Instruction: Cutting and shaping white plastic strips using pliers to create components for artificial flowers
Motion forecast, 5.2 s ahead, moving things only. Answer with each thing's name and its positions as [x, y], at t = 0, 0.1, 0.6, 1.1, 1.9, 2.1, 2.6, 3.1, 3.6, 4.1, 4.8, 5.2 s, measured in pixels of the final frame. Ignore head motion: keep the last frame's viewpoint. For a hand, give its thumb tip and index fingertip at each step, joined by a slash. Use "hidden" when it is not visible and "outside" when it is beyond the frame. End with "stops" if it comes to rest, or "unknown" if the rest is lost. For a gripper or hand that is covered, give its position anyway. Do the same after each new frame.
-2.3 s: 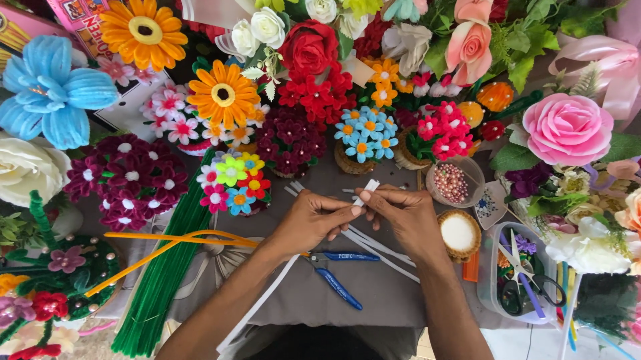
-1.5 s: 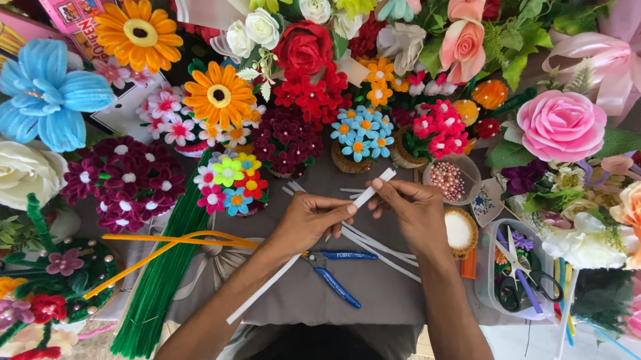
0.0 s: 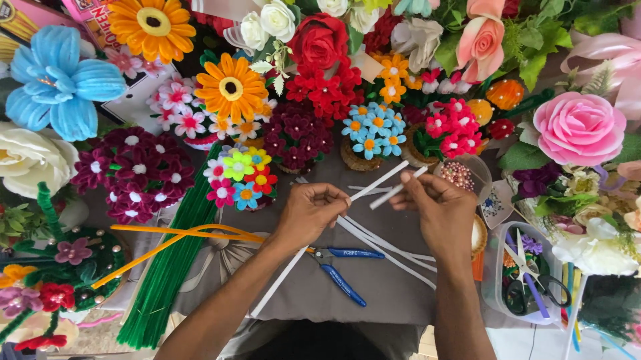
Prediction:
blue-handled cutting pliers: [337, 264] [337, 264] [334, 263] [351, 272] [383, 230] [383, 230] [383, 231] [381, 231] [382, 228] [385, 219] [338, 267] [335, 266]
white pipe cleaner strip: [311, 240] [310, 241] [313, 238] [314, 231] [315, 230] [314, 230] [312, 228] [312, 230] [312, 229] [297, 245] [304, 239] [310, 244]
short white pipe cleaner piece: [397, 189] [393, 193] [386, 196] stops
left hand: [345, 206]/[350, 201] [342, 204]/[348, 201] [351, 204]/[350, 211] [349, 198]/[349, 207] [352, 204]/[355, 206] [351, 204]/[354, 205] [352, 203]/[355, 208] [353, 203]/[355, 207] [352, 202]/[355, 206] [353, 199]/[355, 205] [346, 188]/[354, 196] [343, 186]/[350, 193]
right hand: [405, 174]/[402, 178] [397, 181]/[403, 180] [340, 299]/[352, 249] [356, 302]/[366, 263] [383, 243]/[384, 223] [382, 242]/[383, 224] [378, 238]/[381, 230] [372, 233]/[380, 238] [372, 230]/[381, 241] [377, 221]/[379, 229] [334, 278]/[349, 249] [332, 282]/[347, 246]

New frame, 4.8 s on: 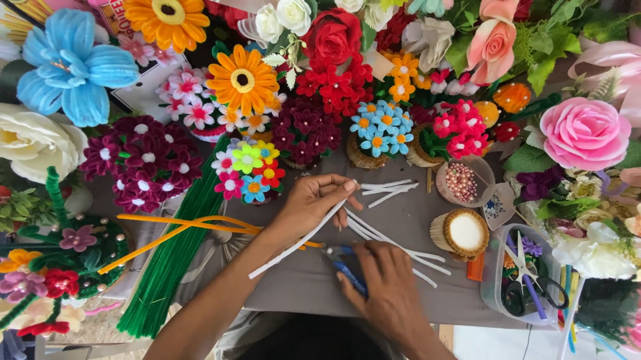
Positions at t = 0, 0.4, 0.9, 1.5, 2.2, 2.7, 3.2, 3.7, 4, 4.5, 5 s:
white pipe cleaner strip: [309, 235] [315, 240] [323, 244] [358, 221] [344, 217] [342, 216] [340, 219] [337, 212] [348, 194] [336, 205] [336, 207]
left hand: [354, 185]/[361, 194] [351, 183]/[357, 190] [348, 179]/[352, 186] [351, 187]/[359, 183] [361, 190]/[362, 180] [358, 188]/[360, 181] [358, 195]/[363, 189] stops
right hand: [338, 274]/[354, 246] [336, 279]/[351, 243] [325, 260]/[325, 241] [372, 216]/[368, 226] [353, 216]/[351, 231] [350, 217]/[347, 230] [366, 190]/[364, 184] [366, 188]/[365, 187] [364, 189]/[362, 186] [366, 190]/[363, 177] [364, 191]/[361, 182]

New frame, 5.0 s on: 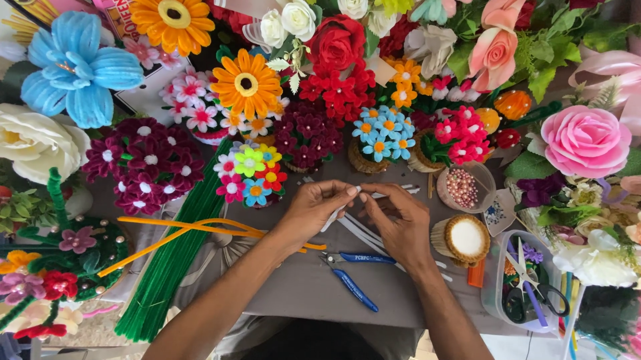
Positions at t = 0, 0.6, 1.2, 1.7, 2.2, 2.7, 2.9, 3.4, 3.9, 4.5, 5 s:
white pipe cleaner strip: [337, 212] [349, 204] [344, 212] [356, 195] [361, 198] [363, 201] [364, 201] [368, 203] [374, 202] stops
left hand: [356, 192]/[359, 193] [358, 196]/[361, 196] [361, 192]/[363, 192] [359, 194]/[361, 194] [359, 199]/[360, 202] [361, 201]/[363, 204] [364, 206]/[371, 201] [360, 205]/[371, 209] [359, 208]/[366, 217] [355, 208]/[363, 218] [357, 213]/[368, 205]
right hand: [365, 196]/[362, 187] [367, 196]/[368, 191] [372, 194]/[371, 190] [369, 196]/[369, 190] [367, 200]/[369, 188] [372, 200]/[365, 199] [376, 197]/[371, 198] [377, 200]/[372, 206] [389, 198]/[383, 198] [401, 191]/[394, 193] [402, 191]/[397, 193]

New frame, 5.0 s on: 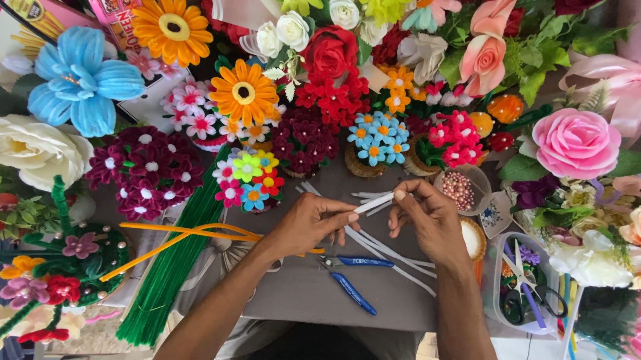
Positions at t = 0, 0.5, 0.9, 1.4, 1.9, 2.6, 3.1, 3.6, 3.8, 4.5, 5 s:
white pipe cleaner strip: [374, 204] [374, 204] [375, 203] [376, 202] [393, 186] [385, 193] [382, 191] [367, 212] [360, 205] [352, 204] [357, 219]
left hand: [354, 215]/[365, 208] [352, 216]/[363, 208] [351, 216]/[361, 208] [351, 217]/[365, 207] [348, 209]/[356, 200] [354, 202]/[361, 197] [350, 191]/[356, 188] [354, 203]/[357, 201] [352, 205]/[356, 200] [350, 198]/[351, 199] [356, 207]/[357, 205]
right hand: [398, 194]/[393, 195] [402, 193]/[397, 194] [402, 192]/[398, 193] [406, 192]/[401, 192] [433, 182]/[429, 183] [421, 186]/[416, 187] [419, 194]/[415, 190] [374, 230]/[373, 222] [366, 219]/[361, 221] [372, 214]/[376, 211] [366, 205]/[360, 194]

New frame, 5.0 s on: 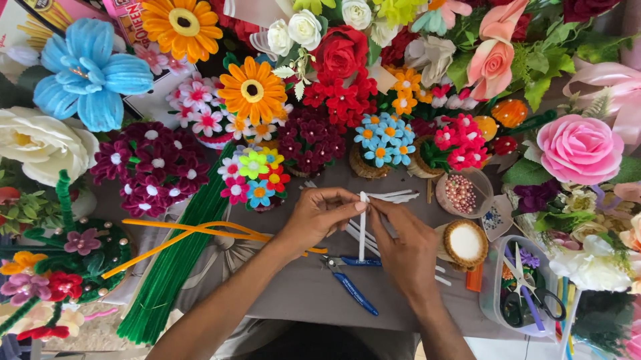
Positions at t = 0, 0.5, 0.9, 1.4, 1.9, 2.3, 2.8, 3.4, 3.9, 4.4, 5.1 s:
blue-handled cutting pliers: [349, 273] [348, 274] [350, 275] [384, 237] [385, 229] [389, 232] [385, 236] [383, 239] [356, 281] [341, 279] [342, 272]
white pipe cleaner strip: [363, 220] [346, 218] [341, 210] [351, 201] [357, 201] [357, 202] [354, 204] [354, 205] [360, 207] [409, 197] [393, 197]
short white pipe cleaner piece: [401, 201] [401, 201] [401, 201] [401, 201] [401, 201] [401, 201] [401, 201] [401, 201] [401, 201] [393, 205] [386, 209]
left hand: [361, 207]/[362, 206] [348, 195]/[348, 204] [353, 195]/[355, 195] [355, 196]/[360, 195] [358, 199]/[363, 200] [359, 201]/[363, 201] [358, 203]/[365, 205] [358, 199]/[365, 202] [374, 205]/[375, 205] [407, 196]/[407, 198] [377, 199]/[382, 197]
right hand: [372, 206]/[367, 195] [348, 305]/[365, 251] [351, 304]/[368, 259] [404, 244]/[373, 230] [403, 232]/[366, 220] [405, 231]/[369, 235] [398, 232]/[366, 241] [410, 231]/[364, 243] [355, 299]/[359, 266] [339, 294]/[346, 254] [401, 228]/[388, 214]

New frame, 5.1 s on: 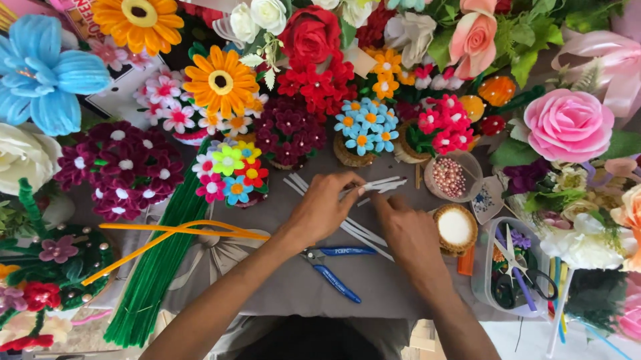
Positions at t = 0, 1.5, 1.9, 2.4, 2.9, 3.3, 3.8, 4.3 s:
short white pipe cleaner piece: [369, 199] hidden [391, 265] [374, 204] [364, 200] [360, 203] stops
long white pipe cleaner strip: [361, 227] [363, 220] [364, 242] [343, 253] stops
left hand: [361, 189]/[367, 187] [340, 221]/[334, 223] [335, 194]/[351, 185] [359, 192]/[367, 191] [361, 191]/[370, 189] [363, 199]/[371, 197] [365, 201]/[371, 198] [367, 201]/[374, 202]
right hand: [389, 216]/[376, 203] [369, 231]/[378, 229] [377, 256]/[376, 259] [377, 188]/[379, 181] [368, 181]/[368, 179] [367, 187]/[365, 184] stops

